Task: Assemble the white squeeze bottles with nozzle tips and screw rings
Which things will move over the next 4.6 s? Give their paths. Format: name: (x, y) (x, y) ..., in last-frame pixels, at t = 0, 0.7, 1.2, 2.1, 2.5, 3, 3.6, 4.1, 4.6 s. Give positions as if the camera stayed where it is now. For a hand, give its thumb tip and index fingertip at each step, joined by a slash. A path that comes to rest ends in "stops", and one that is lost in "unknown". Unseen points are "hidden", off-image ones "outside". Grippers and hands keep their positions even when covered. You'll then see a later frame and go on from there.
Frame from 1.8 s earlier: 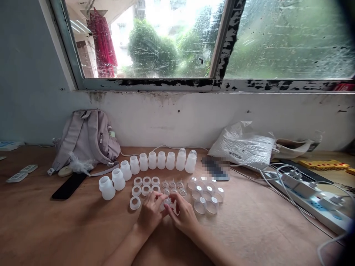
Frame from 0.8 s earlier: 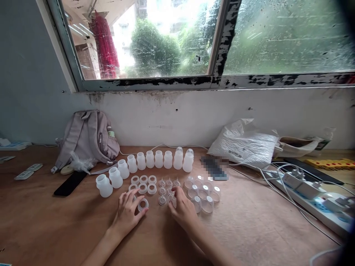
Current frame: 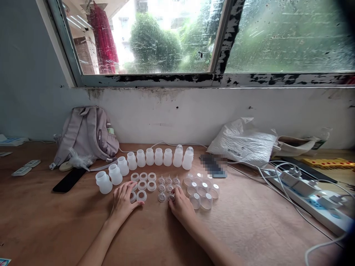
white squeeze bottle: (178, 157) (178, 157) (177, 162) (170, 210) (164, 203) (163, 196) (166, 205) (161, 209) (159, 203)
clear dome cap: (179, 149) (179, 149) (188, 158) (194, 204) (218, 179) (220, 205) stops
white screw ring: (179, 152) hidden hidden (185, 205) (175, 192) (173, 186) (177, 195) (175, 194) (172, 189)
left hand: (142, 200)/(137, 184) (141, 200)/(140, 186) (141, 203)/(143, 190) (170, 220)/(171, 203) (162, 203)/(165, 199) (166, 204)/(165, 192) (171, 216)/(167, 197) (157, 202)/(169, 209) (157, 198)/(167, 203)
right hand: (173, 199)/(171, 195) (178, 155)/(179, 147) (180, 158)/(184, 152) (192, 194)/(189, 204) (226, 176)/(222, 178) (220, 202)/(225, 199) (171, 191)/(178, 196) (169, 193)/(172, 192) (178, 180)/(181, 186)

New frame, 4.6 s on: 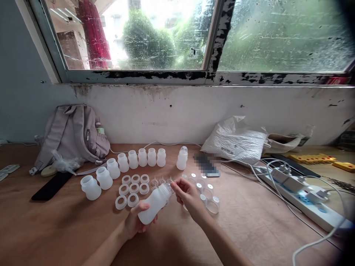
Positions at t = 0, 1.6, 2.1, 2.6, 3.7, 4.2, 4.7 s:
white squeeze bottle: (152, 207) (152, 200) (155, 204) (147, 193) (170, 161) stops
white screw ring: (165, 191) (163, 188) (167, 192) (172, 188) (157, 221) (157, 216) (153, 206)
clear nozzle tip: (170, 187) (169, 184) (172, 187) (174, 185) (157, 219) (157, 214) (153, 204)
left hand: (149, 202)/(160, 206) (156, 212)/(155, 205) (157, 211)/(158, 208) (142, 190)/(153, 194) (159, 212)/(156, 204) (160, 225)/(159, 210) (153, 208)/(156, 198)
right hand: (171, 182)/(175, 189) (169, 188)/(169, 182) (175, 181)/(175, 184) (178, 180)/(177, 182) (172, 158)/(173, 158) (168, 155)/(170, 152) (154, 208)/(156, 204)

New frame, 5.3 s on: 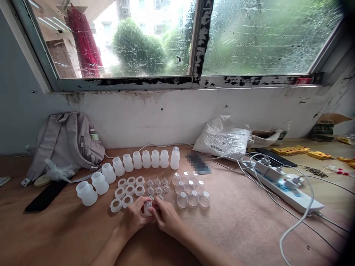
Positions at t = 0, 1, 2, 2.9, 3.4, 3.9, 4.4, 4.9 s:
white screw ring: (128, 202) (128, 202) (128, 202) (128, 202) (128, 202) (139, 202) hidden hidden
white screw ring: (148, 208) (153, 207) (150, 204) (105, 201) (104, 204) (116, 205) stops
clear nozzle tip: (150, 207) (155, 205) (167, 196) stops
left hand: (152, 212)/(152, 202) (156, 209)/(159, 209) (153, 206)/(151, 196) (109, 202)/(108, 195) (105, 208)/(104, 206) (137, 209)/(139, 206) (156, 193)/(158, 189) (154, 196)/(157, 193)
right hand: (152, 208)/(154, 211) (156, 204)/(161, 211) (170, 195)/(166, 194) (168, 187)/(166, 189) (170, 186)/(166, 188) (169, 187)/(166, 188) (171, 185)/(167, 185) (174, 159)/(176, 147)

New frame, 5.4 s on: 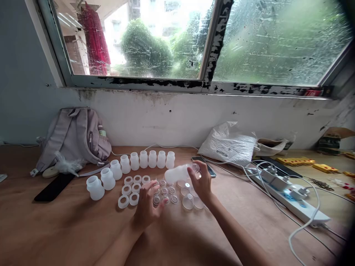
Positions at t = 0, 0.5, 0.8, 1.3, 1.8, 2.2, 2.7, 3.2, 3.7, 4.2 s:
white squeeze bottle: (176, 174) (173, 210) (172, 220) (172, 219) (172, 221) (171, 209) (168, 221) (164, 214) (165, 213) (161, 208)
clear dome cap: (196, 171) (190, 193) (198, 187) (216, 190) stops
white screw ring: (189, 171) (184, 199) (187, 206) (181, 200) (182, 201) (179, 194) (178, 197) (175, 197) (176, 196) (182, 190)
clear nozzle tip: hidden hidden (192, 198) (185, 194) (186, 195) (181, 191) (182, 192) (180, 192) (180, 190) (184, 186)
left hand: (164, 200)/(160, 186) (180, 215)/(178, 211) (172, 207)/(184, 228) (171, 208)/(182, 215) (173, 211)/(182, 215) (179, 215)/(175, 200) (165, 208)/(179, 222) (164, 207)/(176, 216) (165, 206)/(175, 217) (161, 200)/(173, 208)
right hand: (189, 169)/(192, 164) (187, 189)/(186, 193) (204, 177)/(199, 181) (217, 183)/(217, 181) (210, 172)/(211, 172) (173, 192)/(174, 193) (179, 197)/(175, 188) (183, 184)/(185, 188) (183, 183)/(184, 188) (188, 181)/(187, 182)

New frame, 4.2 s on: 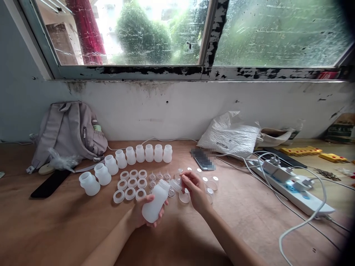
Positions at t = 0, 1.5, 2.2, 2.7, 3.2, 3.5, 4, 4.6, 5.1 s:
white squeeze bottle: (155, 203) (157, 183) (176, 155) stops
white screw ring: (176, 185) (159, 212) (160, 220) (159, 192) (164, 192) (163, 193) (162, 195) (163, 201) (161, 202)
clear nozzle tip: (179, 181) (160, 209) (161, 216) (157, 190) (160, 191) (160, 191) (157, 192) (152, 165) (153, 171)
left hand: (154, 195)/(167, 203) (156, 190)/(154, 174) (168, 222)/(166, 210) (155, 189)/(159, 186) (159, 190)/(159, 188) (159, 190)/(159, 188) (157, 191)/(158, 191) (152, 165)/(151, 161) (155, 170)/(153, 169)
right hand: (183, 175)/(182, 177) (164, 174)/(164, 175) (177, 152)/(177, 148) (161, 198)/(159, 185) (163, 199)/(162, 187) (164, 199)/(162, 188) (162, 201)/(162, 189) (160, 207)/(159, 195) (159, 209)/(158, 197)

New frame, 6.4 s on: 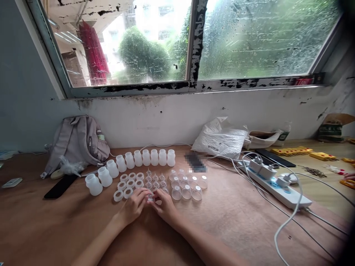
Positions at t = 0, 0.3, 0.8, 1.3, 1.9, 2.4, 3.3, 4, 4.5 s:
white screw ring: (137, 194) (137, 194) (137, 194) (137, 194) (137, 194) (140, 199) (152, 202) (152, 204) (152, 205)
clear nozzle tip: hidden hidden (163, 193) (163, 193) (163, 193) (161, 194) (159, 202) (153, 202) (153, 203)
white screw ring: (150, 198) (141, 204) (108, 190) stops
left hand: (146, 196)/(152, 193) (137, 208)/(139, 207) (108, 192)/(110, 189) (130, 211)/(135, 204) (136, 203)/(137, 200) (136, 206)/(139, 202) (150, 208)/(153, 198) stops
right hand: (149, 201)/(153, 200) (147, 207)/(145, 201) (149, 205)/(146, 204) (160, 207)/(156, 211) (163, 203)/(159, 192) (163, 205)/(157, 192) (165, 206)/(160, 205) (161, 207)/(155, 202) (155, 203)/(153, 201)

